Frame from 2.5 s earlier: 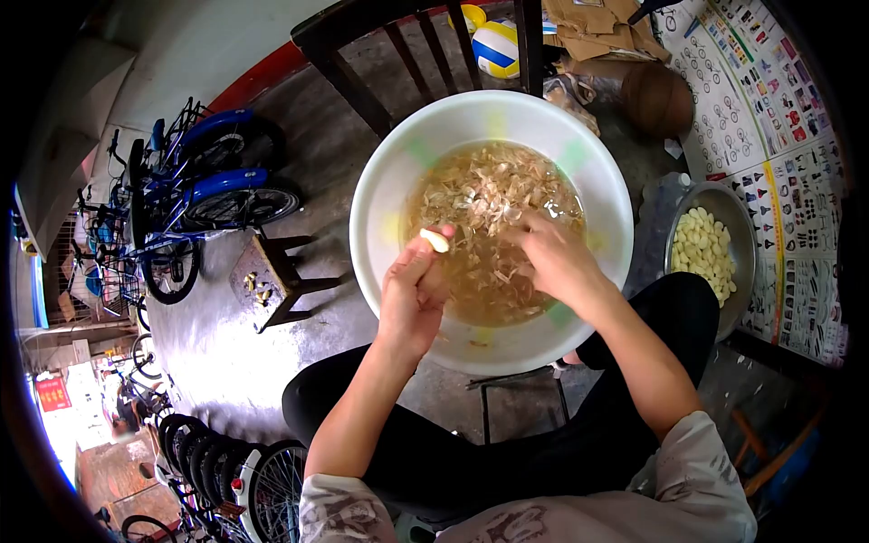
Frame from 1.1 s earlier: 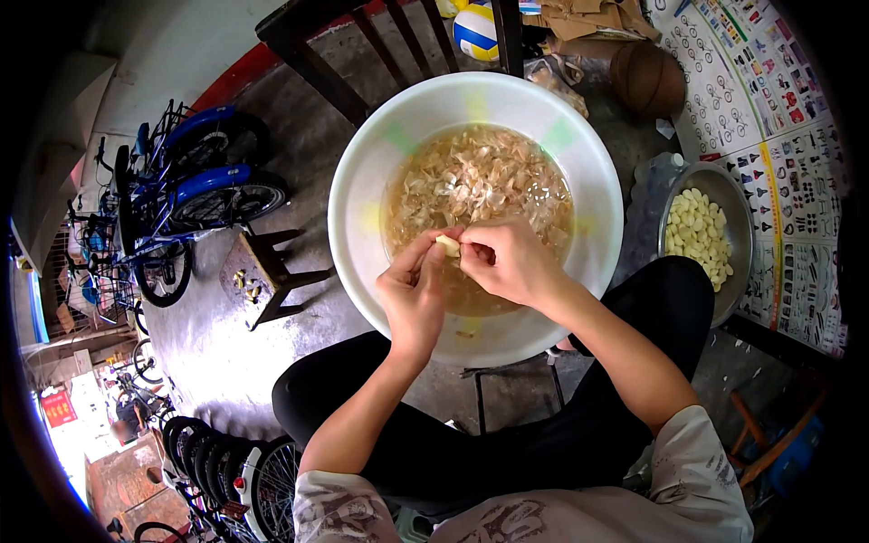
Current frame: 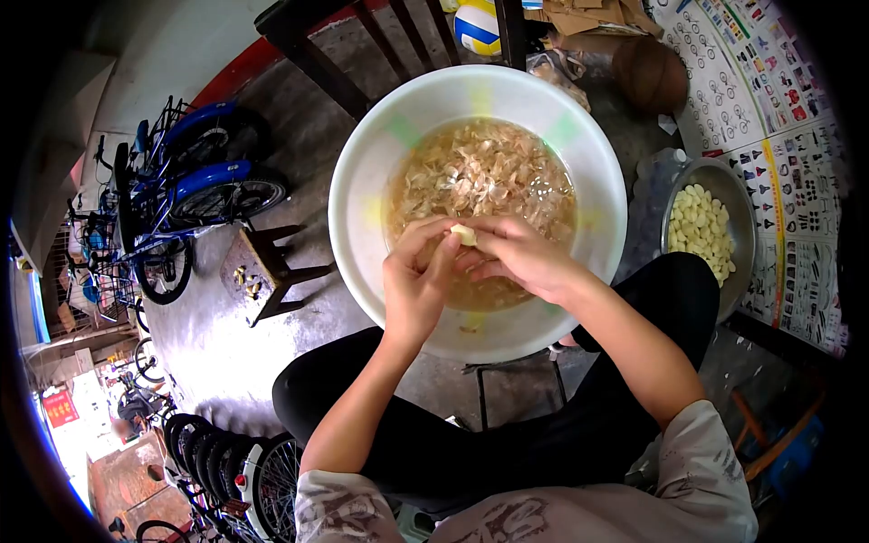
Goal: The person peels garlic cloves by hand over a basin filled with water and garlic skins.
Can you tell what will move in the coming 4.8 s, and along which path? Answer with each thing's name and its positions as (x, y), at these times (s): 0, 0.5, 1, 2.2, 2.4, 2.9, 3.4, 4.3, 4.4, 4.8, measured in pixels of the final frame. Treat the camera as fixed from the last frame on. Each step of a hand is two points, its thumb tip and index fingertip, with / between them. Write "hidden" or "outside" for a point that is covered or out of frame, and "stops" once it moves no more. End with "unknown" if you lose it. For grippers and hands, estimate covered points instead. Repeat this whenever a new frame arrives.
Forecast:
slender garlic clove: hidden hidden (432, 251) (443, 239) (452, 243) (468, 248) (462, 235) (474, 227) (481, 228) (499, 208)
left hand: (455, 238)/(456, 223) (418, 224)/(432, 215) (427, 235)/(441, 208) (435, 232)/(438, 238) (445, 239)/(447, 244) (459, 247)/(458, 249) (442, 226)/(446, 233) (452, 239)/(457, 234) (453, 240)/(460, 235) (450, 235)/(451, 239)
right hand: (471, 221)/(451, 235) (510, 226)/(496, 231) (738, 237)/(736, 236) (459, 237)/(452, 230) (466, 245)/(462, 235) (479, 243)/(476, 236) (476, 243)/(460, 223) (478, 232)/(464, 220) (477, 238)/(464, 224) (499, 212)/(478, 193)

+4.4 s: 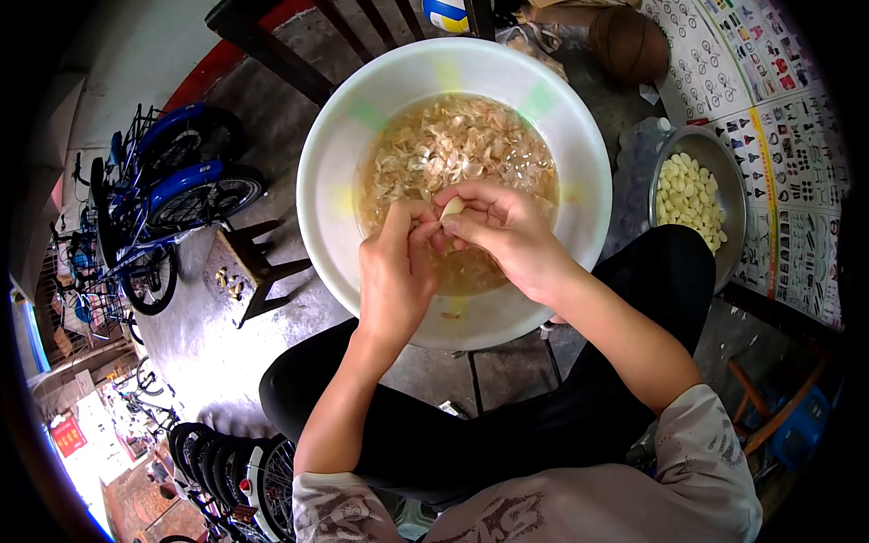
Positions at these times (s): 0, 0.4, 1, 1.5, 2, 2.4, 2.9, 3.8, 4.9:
slender garlic clove: (452, 208) (469, 186) (456, 206) (438, 219) (443, 219) (455, 221) (447, 215) (410, 196) (418, 212)
left hand: (423, 223)/(430, 217) (420, 218)/(422, 222) (429, 226)/(423, 201) (434, 234)/(440, 208) (425, 233)/(437, 182) (428, 238)/(445, 193) (417, 234)/(439, 183) (411, 197)/(427, 189) (421, 215)/(436, 210)
right hand: (448, 219)/(434, 206) (469, 190)/(446, 171) (458, 213)/(459, 200) (457, 215)/(450, 206) (454, 221)/(442, 211) (463, 222)/(447, 211) (459, 215)/(443, 205) (459, 222)/(450, 209) (453, 227)/(445, 216)

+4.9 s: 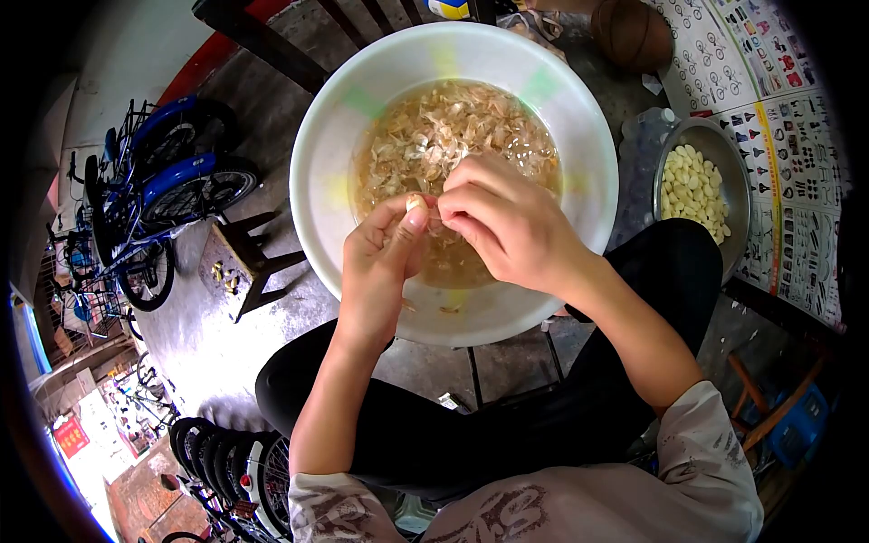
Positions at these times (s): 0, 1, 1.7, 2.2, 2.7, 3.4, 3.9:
slender garlic clove: (415, 204) (436, 219) (426, 209) (435, 220) (430, 218) (423, 216) (438, 219)
left hand: (418, 207)/(434, 201) (441, 235)/(433, 207) (419, 210)/(411, 197) (436, 226)/(431, 204) (441, 239)/(442, 221) (433, 220)/(422, 204) (442, 230)/(427, 209)
right hand: (453, 220)/(443, 208) (450, 218)/(454, 213) (453, 212)/(450, 194) (457, 225)/(445, 210) (465, 244)/(462, 229) (476, 230)/(472, 221) (479, 203)/(469, 189)

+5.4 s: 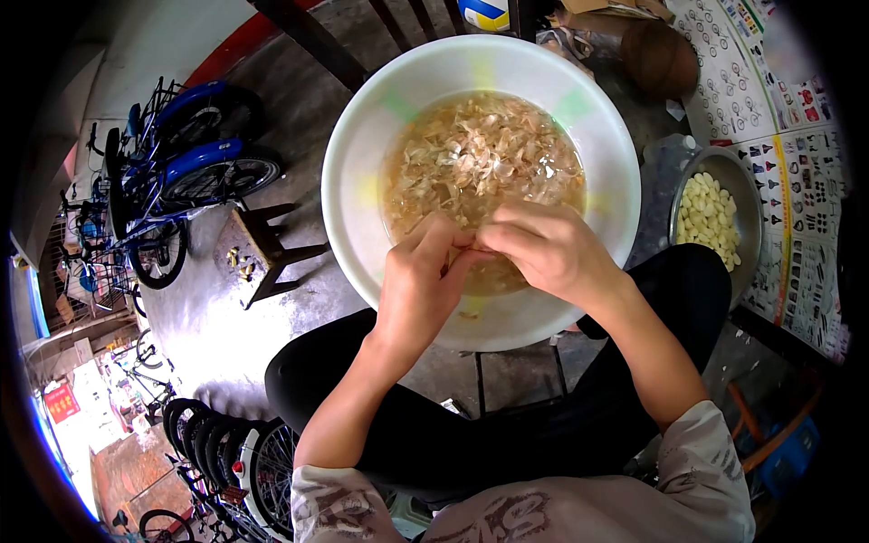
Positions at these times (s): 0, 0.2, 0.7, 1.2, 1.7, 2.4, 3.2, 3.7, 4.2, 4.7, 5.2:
slender garlic clove: hidden hidden (473, 233) (468, 231) (472, 239) (455, 218) (457, 217) (466, 215) (466, 222) (453, 221) (460, 226)
left hand: (481, 250)/(462, 247) (486, 254)/(464, 252) (476, 244)/(472, 222) (468, 242)/(454, 227) (475, 249)/(470, 229) (455, 223)/(443, 197) (440, 220)/(451, 196) (462, 219)/(465, 200) (464, 230)/(469, 204) (439, 220)/(445, 199) (452, 226)/(456, 214)
right hand: (490, 259)/(491, 242) (494, 256)/(494, 244) (486, 237)/(495, 233) (486, 234)/(480, 219) (489, 242)/(488, 232) (484, 247)/(492, 241) (480, 233)/(475, 216) (483, 227)/(483, 211) (485, 234)/(492, 229) (475, 251)/(484, 245) (478, 241)/(485, 226)

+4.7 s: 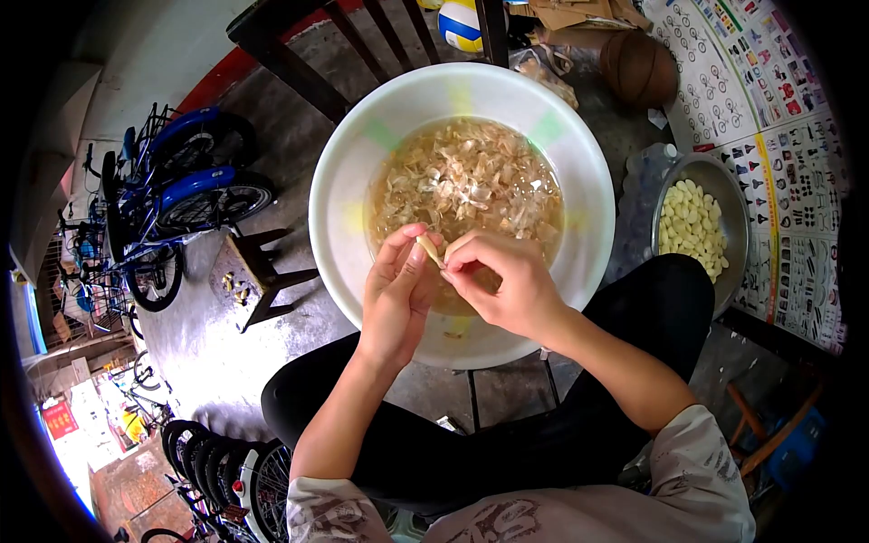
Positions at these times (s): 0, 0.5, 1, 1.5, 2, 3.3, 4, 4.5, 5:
small tan garlic clove: hidden hidden hidden hidden hidden (415, 228) (408, 237) (429, 233) (425, 250)
left hand: (416, 247)/(422, 227) (428, 253)/(433, 241) (417, 245)/(424, 241) (427, 249)/(445, 235) (443, 256)/(458, 248) (402, 221)/(424, 211) (392, 213)/(416, 223) (422, 229)/(444, 229) (443, 260)/(437, 236)
right hand: (449, 275)/(458, 270) (452, 266)/(458, 252) (462, 255)/(467, 250) (467, 248)/(472, 239) (472, 259)/(472, 245) (483, 220)/(470, 218) (460, 238)/(456, 229) (439, 226)/(425, 217) (442, 255)/(422, 242)

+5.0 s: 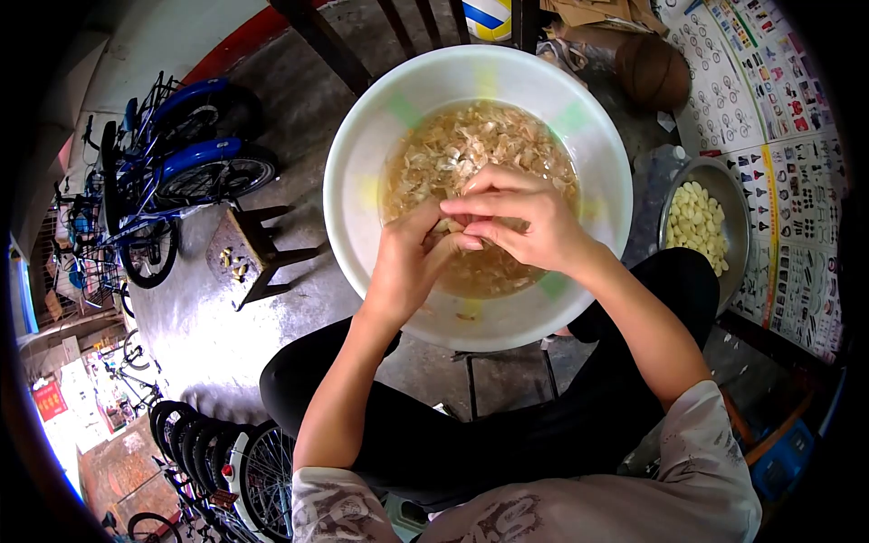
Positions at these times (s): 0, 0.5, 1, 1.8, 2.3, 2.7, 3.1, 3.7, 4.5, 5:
small tan garlic clove: (452, 224) (473, 204) (464, 212) (468, 226) (472, 225) (477, 226) (481, 228) (458, 226) (466, 253) (470, 259)
left hand: (469, 236)/(463, 212) (462, 229)/(458, 207) (464, 232)/(464, 198) (472, 235)/(467, 213) (466, 235)/(461, 212) (465, 234)/(471, 213) (468, 235)/(475, 216) (467, 239)/(464, 212) (464, 255)/(461, 244) (458, 260)/(457, 249)
right hand: (470, 230)/(454, 215) (476, 193)/(465, 189) (479, 203)/(467, 192) (497, 219)/(488, 181) (487, 224)/(476, 216) (486, 224)/(474, 216) (489, 228)/(483, 217) (496, 233)/(495, 212) (480, 259)/(486, 245) (488, 264)/(495, 254)

